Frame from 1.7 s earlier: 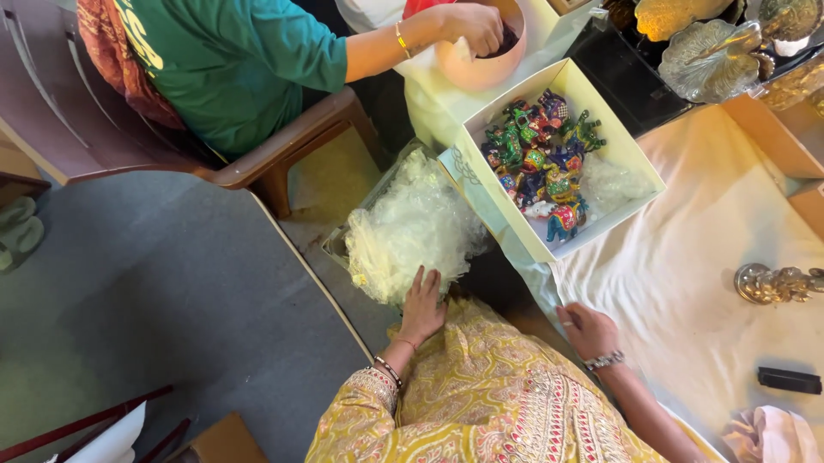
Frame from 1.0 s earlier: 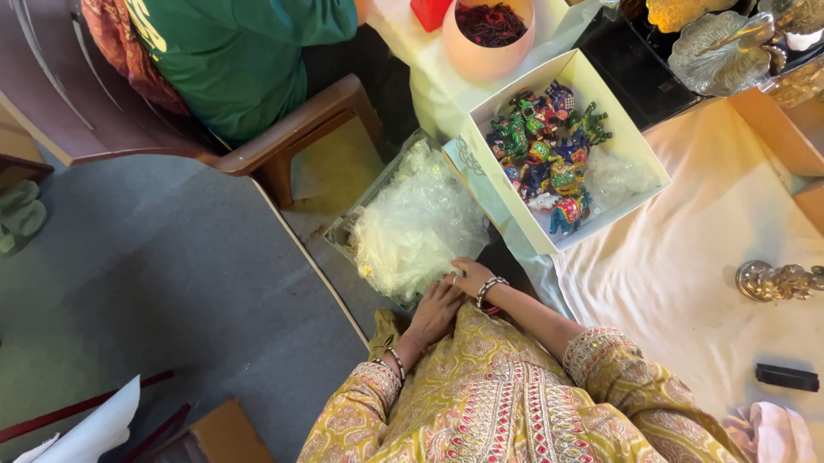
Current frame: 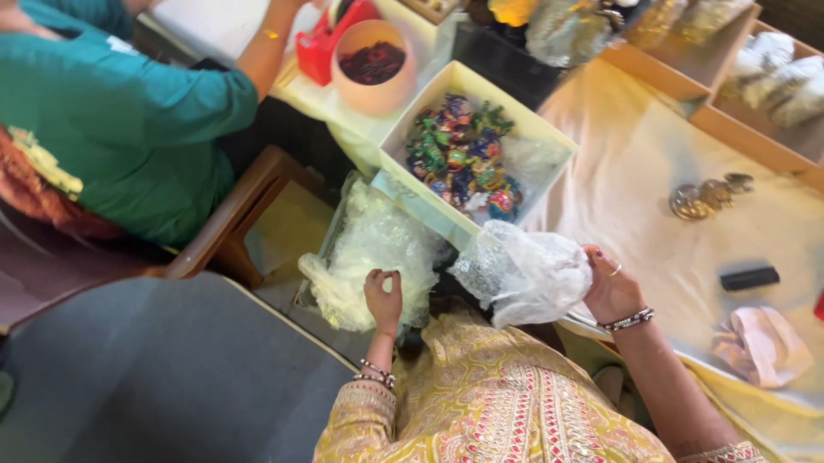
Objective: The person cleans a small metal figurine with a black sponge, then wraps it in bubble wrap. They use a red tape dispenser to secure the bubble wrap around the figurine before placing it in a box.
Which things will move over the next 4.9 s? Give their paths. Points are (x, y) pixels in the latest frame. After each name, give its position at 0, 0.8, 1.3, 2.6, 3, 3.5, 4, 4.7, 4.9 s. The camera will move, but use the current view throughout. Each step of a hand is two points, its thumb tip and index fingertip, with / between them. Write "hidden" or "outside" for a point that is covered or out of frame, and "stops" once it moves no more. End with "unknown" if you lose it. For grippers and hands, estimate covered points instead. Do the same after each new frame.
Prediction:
clear bubble wrap sheet: (521, 273) (610, 321) (665, 329) (674, 266) (632, 286) (614, 290) (638, 290) (623, 293) (634, 293)
left hand: (398, 274)/(396, 274) (608, 300)/(617, 272) (667, 275)/(656, 280) (667, 263)/(670, 252) (636, 249)/(636, 243) (616, 255)/(613, 250) (668, 265)/(684, 259) (642, 276)/(638, 272) (652, 276)/(643, 275)
right hand: (602, 256)/(581, 252) (651, 309)/(634, 289) (723, 332)/(725, 312) (677, 280)/(709, 267) (683, 287)/(686, 284) (645, 302)/(651, 294) (694, 276)/(676, 251) (680, 280)/(671, 279) (667, 283)/(658, 274)

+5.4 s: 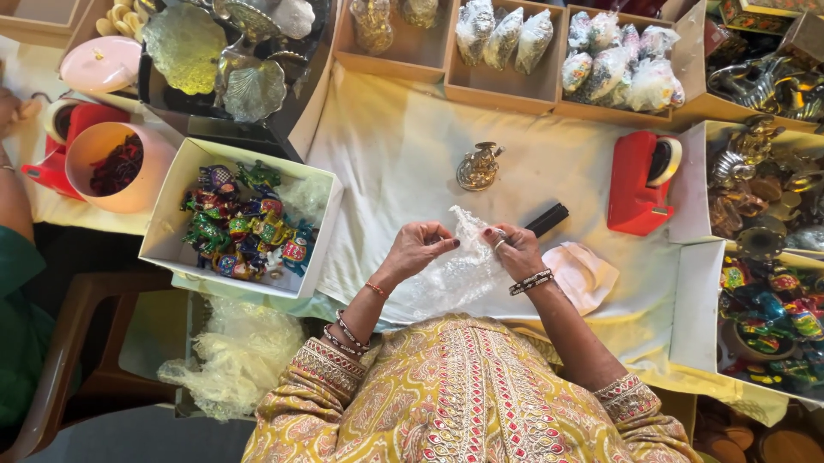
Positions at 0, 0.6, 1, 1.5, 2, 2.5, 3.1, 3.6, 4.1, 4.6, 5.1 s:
clear bubble wrap sheet: (457, 264) (468, 249) (473, 248) (467, 243) (449, 247) (460, 246) (452, 248) (458, 247) (435, 244) (442, 232) (406, 222)
left hand: (456, 243)/(450, 246) (477, 234)/(475, 229) (474, 236)/(474, 239) (472, 237)/(471, 238) (461, 234)/(464, 228) (473, 234)/(467, 243) (467, 230)/(458, 239) (469, 244)/(468, 247) (458, 245)/(454, 245) (460, 253)/(457, 255) (457, 231)/(458, 228)
right hand: (487, 231)/(482, 238) (482, 237)/(488, 224) (510, 221)/(506, 221) (492, 232)/(500, 205) (468, 244)/(478, 218) (489, 224)/(484, 233) (481, 226)/(482, 216) (496, 213)/(488, 218) (489, 215)/(486, 196) (521, 198)/(513, 207) (490, 217)/(465, 226)

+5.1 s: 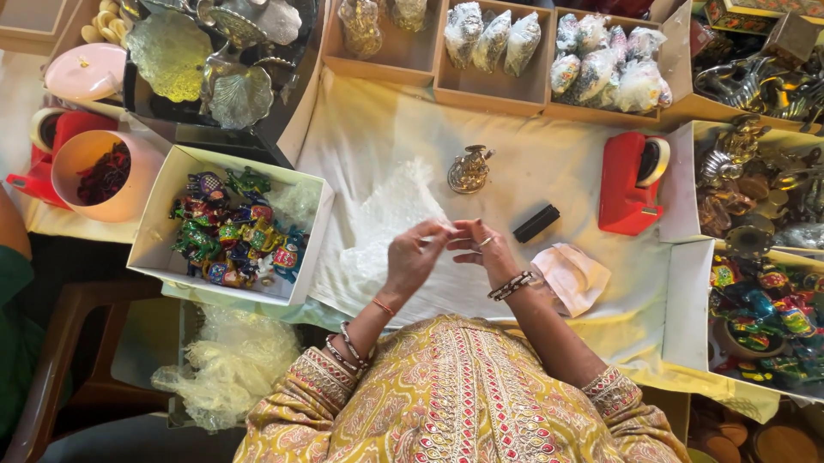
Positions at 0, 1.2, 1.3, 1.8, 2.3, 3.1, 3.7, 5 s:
clear bubble wrap sheet: (397, 225) (440, 261) (443, 262) (452, 270) (461, 272) (441, 261) (414, 234) (451, 243)
left hand: (447, 233)/(448, 230) (419, 249)/(427, 248) (422, 252)/(432, 251) (425, 257)/(447, 255) (440, 262)/(457, 262) (424, 238)/(443, 240) (388, 230)/(362, 210) (404, 229)/(396, 218)
right hand: (480, 217)/(456, 227) (476, 233)/(439, 243) (473, 232)/(433, 245) (459, 265)/(446, 257) (456, 253)/(431, 248) (469, 246)/(460, 246) (476, 211)/(487, 198) (465, 279)/(465, 248)

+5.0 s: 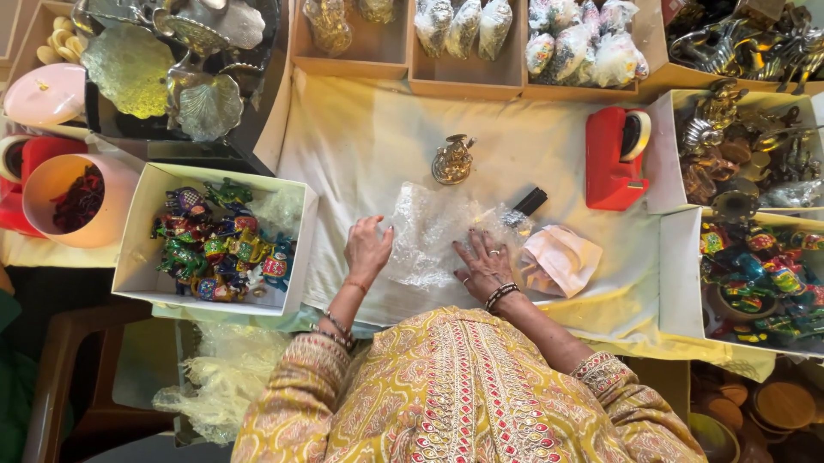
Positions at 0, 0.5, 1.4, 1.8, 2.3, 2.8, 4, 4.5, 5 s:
clear bubble wrap sheet: (440, 238) (456, 241) (436, 236) (434, 238) (438, 238) (434, 240) (435, 244) (434, 235) (425, 259)
left hand: (391, 228)/(383, 217) (433, 236)/(430, 236) (427, 257)/(415, 216) (407, 220)/(393, 189) (419, 263)/(413, 227) (395, 281)/(393, 269) (427, 258)/(417, 218) (413, 266)/(405, 234) (376, 237)/(380, 235)
right hand: (457, 273)/(455, 242) (455, 274)/(455, 243) (450, 264)/(453, 230) (450, 264)/(454, 232) (466, 262)/(467, 233) (472, 280)/(470, 253) (453, 259)/(455, 226) (463, 275)/(469, 234) (492, 248)/(488, 253)

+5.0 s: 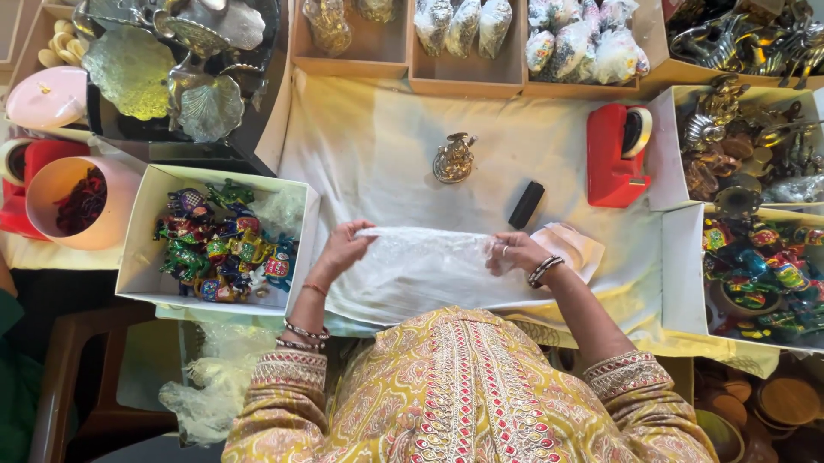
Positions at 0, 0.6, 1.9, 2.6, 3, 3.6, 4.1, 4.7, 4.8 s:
clear bubble wrap sheet: (425, 260) (426, 228) (443, 237) (454, 231) (453, 228) (450, 232) stops
small metal figurine: (453, 158) (453, 158) (453, 158) (453, 158) (453, 158) (454, 160) (455, 171) (459, 214) (460, 217)
left hand: (375, 238)/(380, 236) (436, 266)/(435, 228) (456, 277)/(452, 240) (443, 248)/(440, 214) (443, 267)/(440, 224) (445, 267)/(441, 223) (443, 267)/(439, 223) stops
right hand: (493, 248)/(488, 253) (489, 221)/(494, 200) (442, 256)/(439, 238) (472, 253)/(485, 210) (482, 221)/(493, 204) (453, 152)/(460, 136) (460, 167)/(472, 151) (453, 239)/(462, 220) (454, 246)/(462, 226)

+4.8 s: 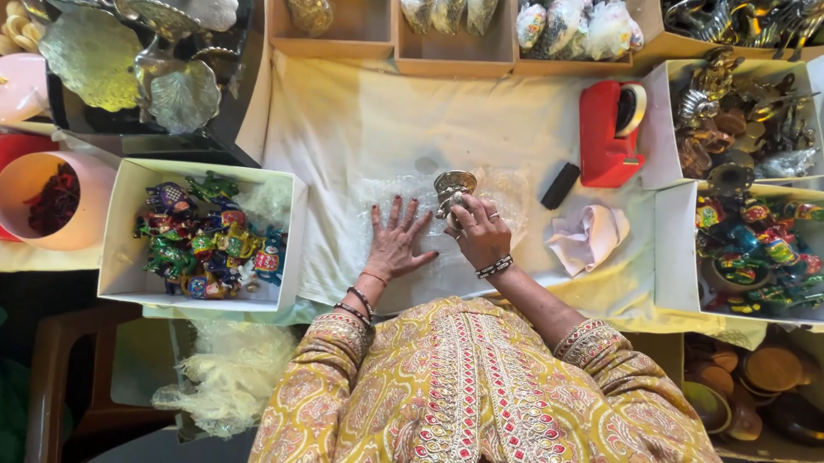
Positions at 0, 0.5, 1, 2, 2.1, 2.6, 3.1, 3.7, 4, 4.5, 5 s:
clear bubble wrap sheet: (442, 220) (442, 222) (437, 226) (438, 224) (440, 225) (480, 219) (480, 219) (481, 220) (453, 224) (439, 223) (416, 215)
small metal figurine: (453, 198) (449, 222) stops
left hand: (436, 256)/(430, 211) (426, 256)/(422, 213) (373, 218)/(329, 193) (377, 230)/(349, 215) (378, 230)/(361, 223) (462, 208)/(460, 208) (481, 232)/(486, 218) (466, 230)/(480, 209) (405, 216)/(375, 199) (385, 230)/(370, 218) (389, 227)/(379, 213)
right hand: (448, 228)/(456, 207) (452, 245)/(448, 230) (470, 219)/(479, 203) (510, 204)/(527, 197) (510, 209)/(532, 204) (510, 220)/(524, 216) (521, 226)/(537, 206) (522, 233)/(522, 227) (524, 235)/(522, 229) (511, 222)/(510, 216) (422, 219)/(426, 200)

